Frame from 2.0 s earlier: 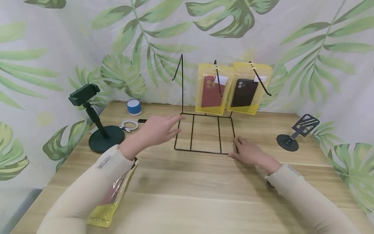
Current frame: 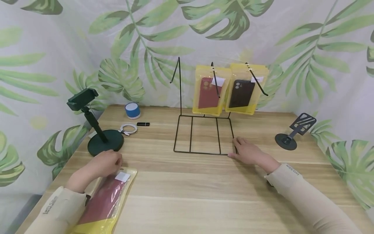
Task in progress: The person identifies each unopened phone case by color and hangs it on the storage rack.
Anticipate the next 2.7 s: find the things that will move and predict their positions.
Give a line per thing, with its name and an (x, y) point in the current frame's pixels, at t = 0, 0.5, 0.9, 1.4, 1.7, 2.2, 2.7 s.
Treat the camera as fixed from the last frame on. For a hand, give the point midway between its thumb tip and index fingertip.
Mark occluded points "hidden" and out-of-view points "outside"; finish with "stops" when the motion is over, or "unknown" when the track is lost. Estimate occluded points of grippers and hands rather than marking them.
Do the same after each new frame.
red phone case in yellow packaging: (106, 200) (123, 191) (147, 180) (183, 154) (203, 143) (221, 121) (217, 114)
left hand: (114, 165) (128, 153) (147, 146) (171, 133) (191, 117) (209, 96) (208, 90)

